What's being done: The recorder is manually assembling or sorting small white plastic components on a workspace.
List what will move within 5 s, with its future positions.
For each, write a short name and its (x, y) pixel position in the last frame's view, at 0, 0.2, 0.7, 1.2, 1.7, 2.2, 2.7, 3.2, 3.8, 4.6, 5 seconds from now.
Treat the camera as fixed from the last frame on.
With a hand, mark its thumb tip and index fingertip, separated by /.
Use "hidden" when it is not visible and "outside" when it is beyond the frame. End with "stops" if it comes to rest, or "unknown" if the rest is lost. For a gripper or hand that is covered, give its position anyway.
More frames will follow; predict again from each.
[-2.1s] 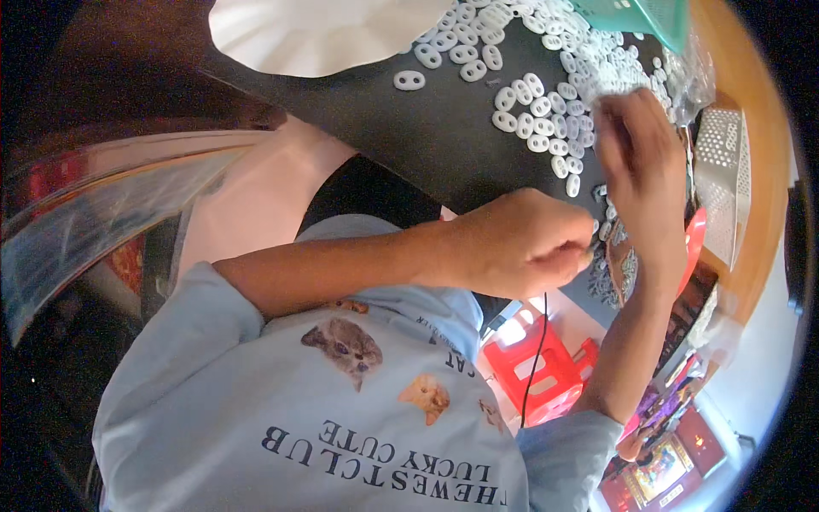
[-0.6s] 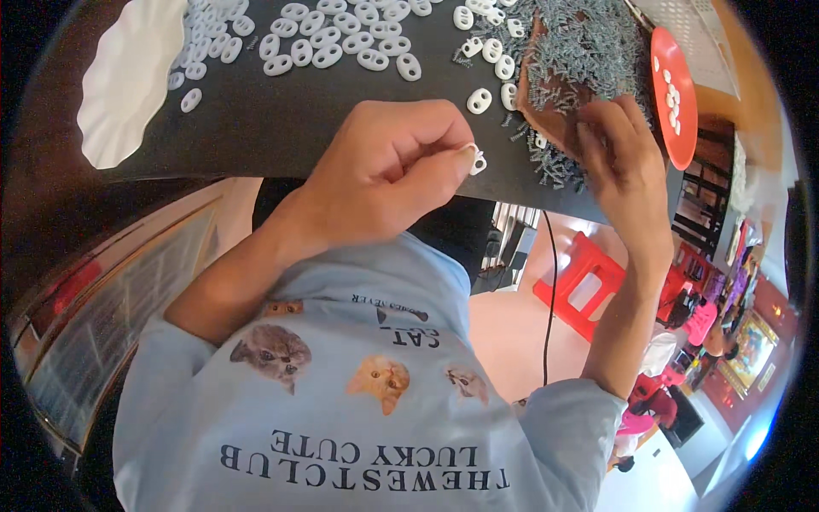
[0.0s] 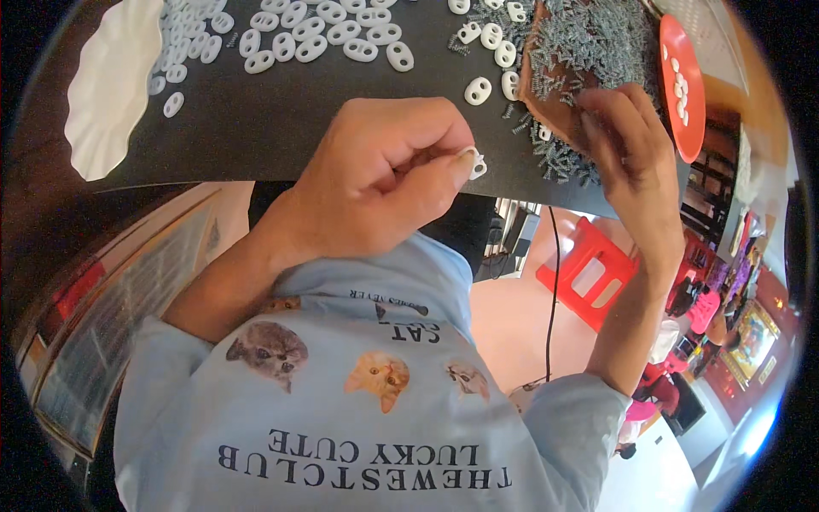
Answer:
small white cord-lock plunger: (476, 165) (477, 164) (475, 165) (475, 163) (474, 162) (469, 146) (466, 127) (464, 128) (477, 158) (476, 157) (468, 162)
small metal spring: hidden hidden hidden hidden hidden (555, 108) (494, 112) (486, 110) (489, 132) (485, 140) (465, 138)
left hand: (459, 166)/(444, 168) (455, 161)/(446, 172) (456, 166)/(443, 174) (460, 171)/(449, 170) (459, 165)/(447, 174) (451, 146)/(474, 155) (446, 118)/(482, 119) (436, 116)/(481, 127) (461, 154)/(475, 159) (464, 155)/(461, 170) (460, 158)/(451, 169)
right hand: (594, 125)/(592, 105) (589, 134)/(583, 112) (609, 109)/(606, 97) (603, 97)/(602, 84) (593, 90)/(596, 80) (578, 120)/(587, 125) (502, 120)/(495, 98) (493, 127)/(501, 112) (507, 141)/(510, 152) (491, 139)/(504, 154) (485, 150)/(492, 162)

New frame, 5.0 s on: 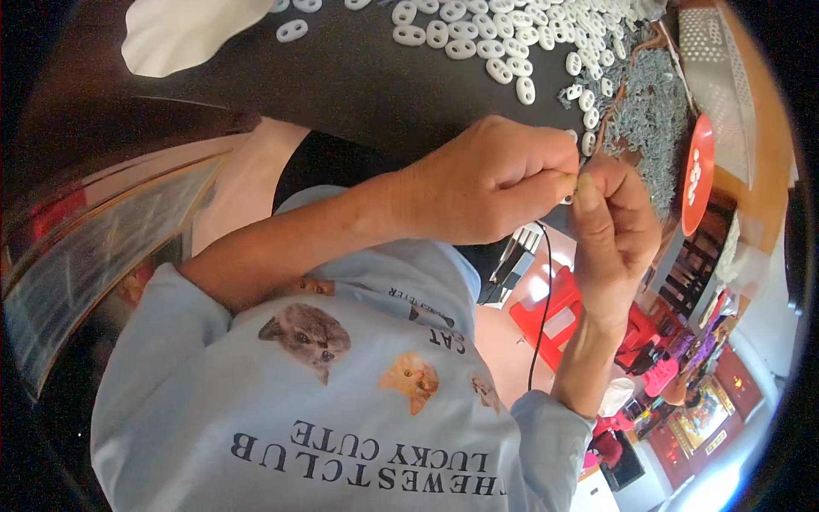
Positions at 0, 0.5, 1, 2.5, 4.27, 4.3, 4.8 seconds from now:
small white cord-lock plunger: (567, 196) (562, 194) (537, 169) (531, 178) (546, 177) (545, 178) (547, 185)
small metal spring: (577, 178) (568, 171) (557, 162) (548, 173) hidden hidden hidden
white oval two-hole cord-lock shell: (589, 143) (589, 143) (588, 144) (575, 176) (557, 166) (557, 168) (558, 176)
left hand: (566, 191)/(547, 196) (554, 188)/(540, 198) (530, 165)/(515, 173) (523, 172)/(511, 188) (544, 158)/(537, 186) (545, 159)/(537, 186) (552, 165)/(538, 178)
right hand: (581, 191)/(580, 201) (583, 186)/(580, 188) (592, 146)/(589, 141) (592, 175)/(575, 176) (527, 185)/(554, 159) (530, 186)/(555, 158) (539, 193)/(561, 162)

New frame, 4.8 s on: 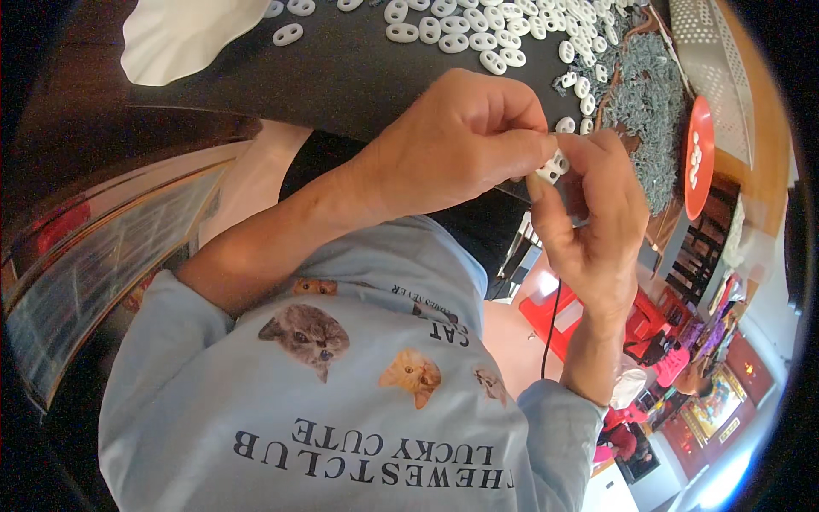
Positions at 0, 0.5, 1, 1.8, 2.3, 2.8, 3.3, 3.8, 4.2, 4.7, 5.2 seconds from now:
small white cord-lock plunger: (546, 170) (542, 168) (538, 172) (540, 173) (535, 177) (540, 184) (544, 185) (533, 196) (532, 191) (542, 181) (546, 162)
white oval two-hole cord-lock shell: (558, 163) (553, 162) (549, 167) (549, 169) (546, 169) (547, 181) (550, 182) (550, 180) (550, 178) (550, 176) (552, 163)
left hand: (550, 149)/(537, 164) (545, 148)/(530, 164) (548, 148)/(533, 168) (548, 153)/(532, 168) (542, 151)/(526, 172) (533, 165)/(511, 183) (539, 171)/(504, 191) (530, 184)/(495, 190) (526, 173)/(485, 191) (540, 168)/(513, 189) (535, 173)/(524, 184)
right hand: (539, 179)/(559, 146) (531, 182)/(556, 143) (514, 191)/(551, 145) (516, 185)/(549, 150) (512, 187)/(550, 147) (512, 195)/(546, 157) (513, 196)/(548, 160) (503, 195)/(533, 174) (499, 192)/(537, 184) (563, 168)/(548, 185) (569, 165)/(552, 172)

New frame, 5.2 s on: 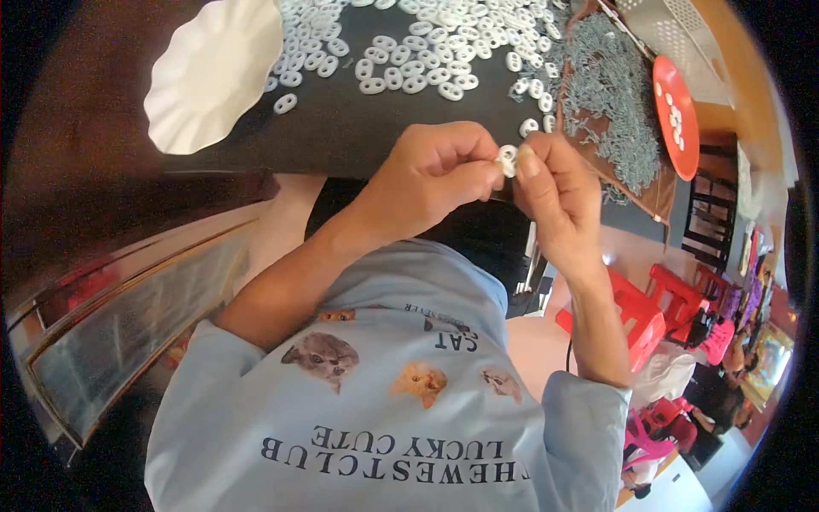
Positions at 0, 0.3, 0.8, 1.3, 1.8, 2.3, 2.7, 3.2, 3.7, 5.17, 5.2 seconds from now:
small white cord-lock plunger: (504, 161) (640, 131) hidden hidden hidden hidden hidden hidden hidden hidden hidden
white oval two-hole cord-lock shell: (509, 160) (643, 130) hidden hidden hidden hidden hidden hidden hidden hidden hidden
red plastic plate: (676, 118) (676, 118) (672, 118) (677, 114) (666, 88) stops
handful of white plastic pieces: hidden hidden hidden hidden hidden hidden hidden hidden outside (445, 13) (442, 14)
left hand: (494, 172)/(490, 184) (492, 184)/(479, 200) (501, 187)/(480, 202) (495, 190)/(466, 203) (507, 195)/(470, 203) (508, 211)/(482, 209) (510, 224)/(486, 225) (506, 218)/(488, 219) (509, 216)/(492, 218) (509, 206)/(487, 207) (510, 205)/(486, 208)
right hand: (524, 157)/(515, 169) (654, 129)/(640, 142) (685, 112)/(676, 133) (709, 116)/(707, 134) (549, 28)/(530, 2) (502, 34)/(463, 0) (476, 117)/(454, 66) outside outside (452, 18)/(431, 2) (451, 18)/(432, 1)

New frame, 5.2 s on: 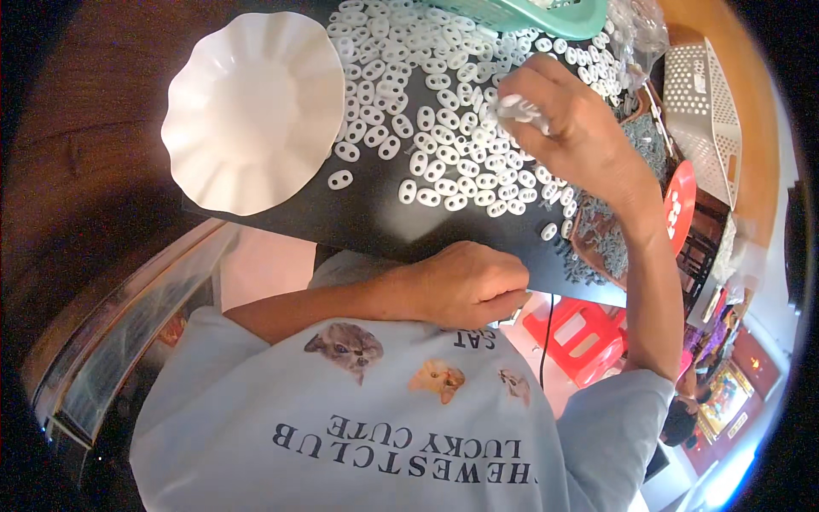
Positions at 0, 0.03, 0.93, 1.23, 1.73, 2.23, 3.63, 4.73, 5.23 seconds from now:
handful of white plastic pieces: (522, 113) (519, 113) (493, 135) stops
handful of white plastic pieces: hidden hidden hidden hidden outside outside (537, 86) (501, 80) (501, 80)
right hand: (527, 120)/(515, 98) (526, 121)/(515, 97) (602, 136)/(560, 105) (608, 105)/(569, 82) outside outside (546, 105)/(534, 67) (560, 107)/(537, 77) (534, 123)/(515, 107)

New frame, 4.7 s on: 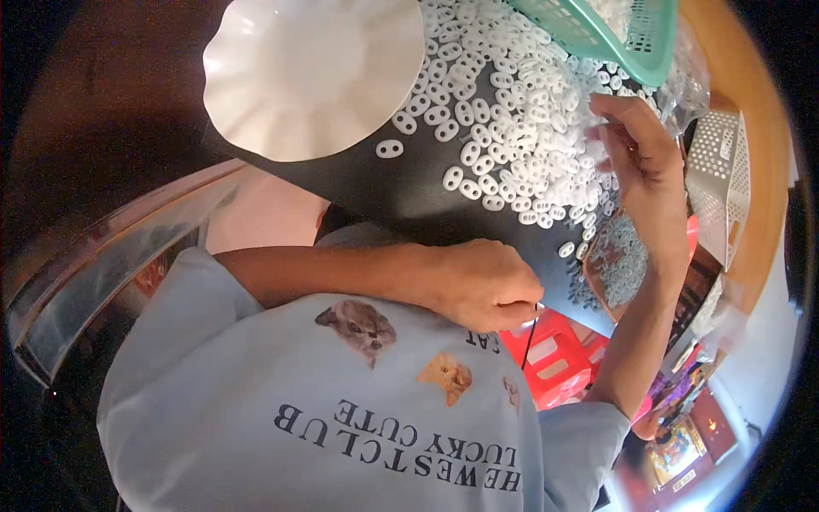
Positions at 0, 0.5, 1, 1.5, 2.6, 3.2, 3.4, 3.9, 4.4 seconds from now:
small white cord-lock plunger: hidden hidden hidden (556, 154) (568, 223) (573, 275) (579, 279) (576, 288) (562, 294)
left hand: (525, 316)/(505, 305) (525, 314)/(502, 300) (527, 302)/(500, 290) (527, 289)/(500, 281) (537, 278)/(522, 272) (573, 258)/(566, 271) (582, 265)/(562, 282) (575, 292)/(567, 287) (556, 296)/(550, 294)
right hand: (607, 138)/(594, 106) (579, 146)/(566, 127) (587, 171)/(581, 146) (561, 162)/(562, 149) (581, 225)/(586, 219) (579, 282)/(586, 277) (579, 288)/(582, 286) (579, 292)/(574, 295) (641, 221)/(641, 211)

